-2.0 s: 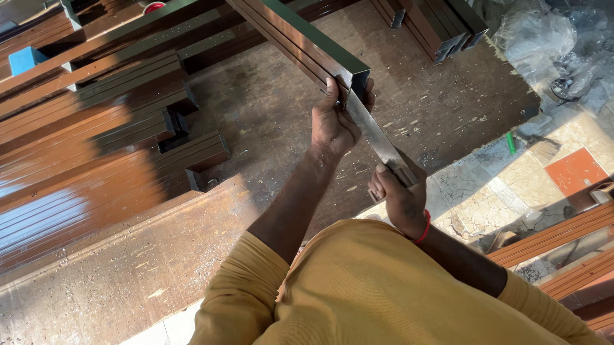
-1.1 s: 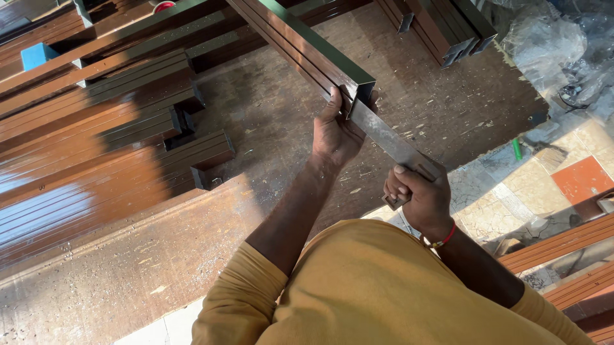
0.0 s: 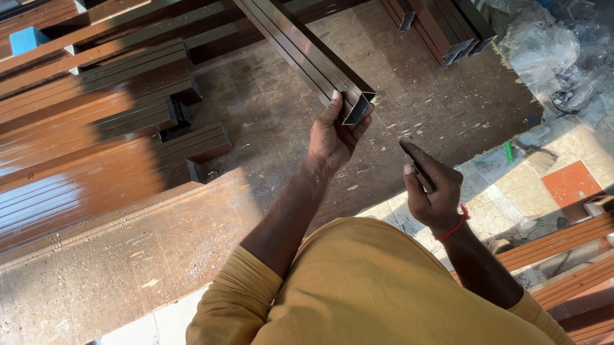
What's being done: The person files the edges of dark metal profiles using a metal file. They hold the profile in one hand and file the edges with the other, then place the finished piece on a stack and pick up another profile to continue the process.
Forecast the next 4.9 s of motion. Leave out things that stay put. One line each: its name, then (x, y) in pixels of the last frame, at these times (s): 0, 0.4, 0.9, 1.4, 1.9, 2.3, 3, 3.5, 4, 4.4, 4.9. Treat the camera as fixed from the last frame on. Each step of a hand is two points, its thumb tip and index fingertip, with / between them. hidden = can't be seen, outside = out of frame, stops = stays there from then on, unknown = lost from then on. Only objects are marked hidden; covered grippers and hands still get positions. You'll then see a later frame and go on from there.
dark brown grooved metal profile: (293, 36) (297, 43) (292, 41) (288, 42) (291, 43) (241, 49) (254, 139) (261, 221) (231, 215) (308, 138) (337, 72)
steel try square: (403, 151) (418, 153) (401, 157) (399, 163) (401, 166) (430, 170) (426, 161) (422, 167) (423, 198) (426, 203) (385, 159)
left hand: (335, 95)/(350, 100) (333, 95)/(350, 96) (326, 94)/(352, 91) (325, 97)/(351, 91) (326, 98)/(351, 98) (298, 146)/(304, 147) (201, 274)/(171, 265) (282, 226)/(269, 199) (273, 231)/(274, 198) (311, 153)/(329, 131) (361, 168)/(372, 181)
right hand: (409, 165)/(407, 140) (410, 167)/(409, 175) (403, 176)/(397, 157) (398, 182)/(395, 183) (402, 184)/(398, 189) (432, 188)/(428, 170) (430, 181)/(424, 172) (418, 177)/(418, 154) (409, 234)/(421, 188) (397, 230)/(405, 197) (367, 183)/(388, 157)

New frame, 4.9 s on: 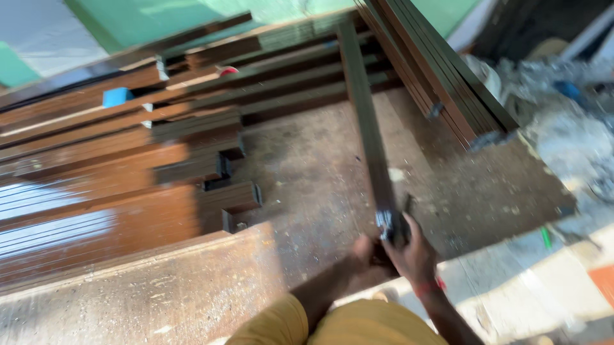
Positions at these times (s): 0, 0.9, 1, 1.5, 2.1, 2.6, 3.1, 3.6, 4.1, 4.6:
dark brown grooved metal profile: (367, 134) (360, 119) (361, 122) (365, 121) (363, 122) (367, 122) (367, 120) (367, 121) stops
steel try square: (407, 218) (423, 245) (413, 250) (407, 251) (434, 247) (437, 247) (420, 255) (432, 251) (421, 253) (421, 249)
left hand: (383, 224)/(393, 238) (354, 152)/(396, 153) (353, 152)/(397, 155) (359, 150)/(390, 167) (364, 156)/(393, 164) (379, 160)/(398, 173) (378, 154)/(405, 170) (370, 159)/(403, 162) (375, 153)/(400, 161) (369, 153)/(397, 162)
right hand: (388, 240)/(410, 217) (429, 267)/(425, 244) (418, 271)/(417, 246) (416, 283)/(410, 244) (428, 261)/(428, 234) (430, 260)/(427, 269) (413, 271)/(418, 235) (427, 268)/(431, 235) (419, 290)/(421, 250) (433, 277)/(425, 242)

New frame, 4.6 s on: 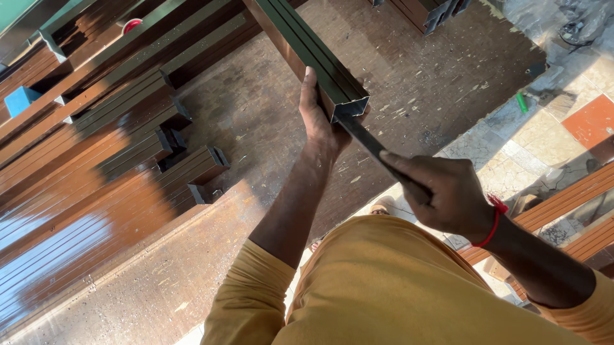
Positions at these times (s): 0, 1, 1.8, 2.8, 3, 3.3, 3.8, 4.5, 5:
dark brown grooved metal profile: (293, 38) (308, 28) (308, 31) (296, 37) (297, 37) (294, 38) (298, 38) (293, 40) (301, 40)
steel try square: (386, 160) (409, 159) (423, 160) (425, 151) (431, 151) (437, 147) (415, 156) (412, 161) (398, 169)
left hand: (306, 71)/(343, 73) (314, 72)/(351, 56) (319, 75)/(364, 64) (298, 78)/(346, 67) (298, 78)/(347, 68) (296, 79)/(345, 67) (301, 77)/(348, 71) (319, 72)/(347, 71) (316, 74)/(350, 73)
right hand: (404, 184)/(388, 151) (408, 176)/(404, 165) (427, 182)/(425, 178) (426, 170)/(423, 170) (429, 167)/(433, 182) (441, 164)/(443, 178) (421, 171)/(417, 146) (414, 178)/(410, 149) (411, 189)/(397, 156)

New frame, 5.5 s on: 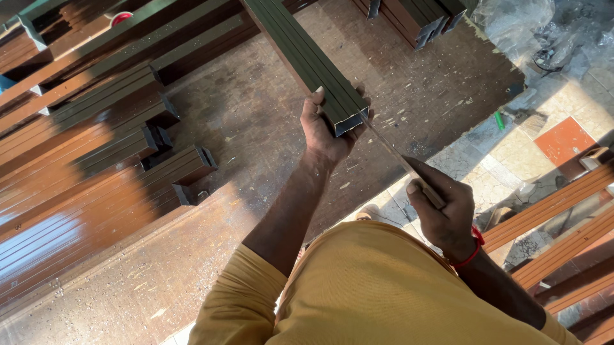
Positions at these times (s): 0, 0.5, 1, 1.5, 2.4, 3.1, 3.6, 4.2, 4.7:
dark brown grooved metal profile: (296, 46) (304, 94) (306, 118) (310, 118) (310, 124) stops
steel try square: (410, 170) (413, 165) (383, 171) (380, 173) (381, 177) (381, 179) (371, 177) (368, 175) (375, 172)
left hand: (319, 92)/(349, 85) (331, 139)/(346, 138) (325, 163)/(313, 180) (328, 165)/(318, 173) (327, 167)/(320, 184) (328, 167)/(321, 183) (327, 166)/(321, 183) (326, 167)/(320, 185) (325, 167)/(316, 186)
right hand: (411, 184)/(407, 157) (417, 168)/(415, 173) (388, 170)/(389, 177) (383, 173)/(385, 181) (388, 177)/(392, 182) (390, 179)/(393, 184) (379, 177)/(385, 183) (374, 178)/(379, 184) (384, 174)/(391, 177)

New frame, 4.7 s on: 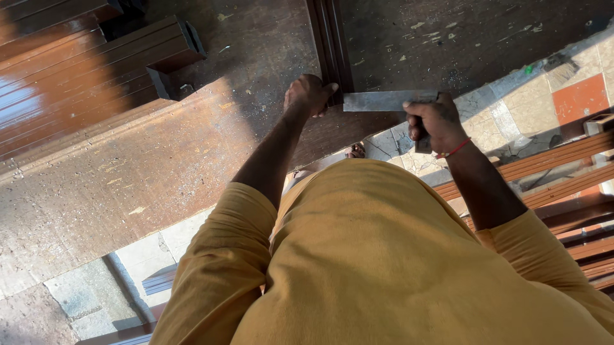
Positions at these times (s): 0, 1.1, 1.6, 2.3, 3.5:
dark brown grooved metal profile: (325, 19) (318, 11) (313, 2) outside outside
steel try square: (399, 102) (410, 67) (379, 61) (425, 69) (437, 52)
left hand: (339, 85)/(324, 107) (340, 75)/(316, 60) (372, 94)/(365, 82) (352, 88)/(303, 40) (311, 26)/(347, 29)
right hand: (409, 106)/(416, 111) (412, 96)/(408, 87) (395, 81)/(402, 79) (418, 104)/(407, 101) (438, 110)/(464, 49)

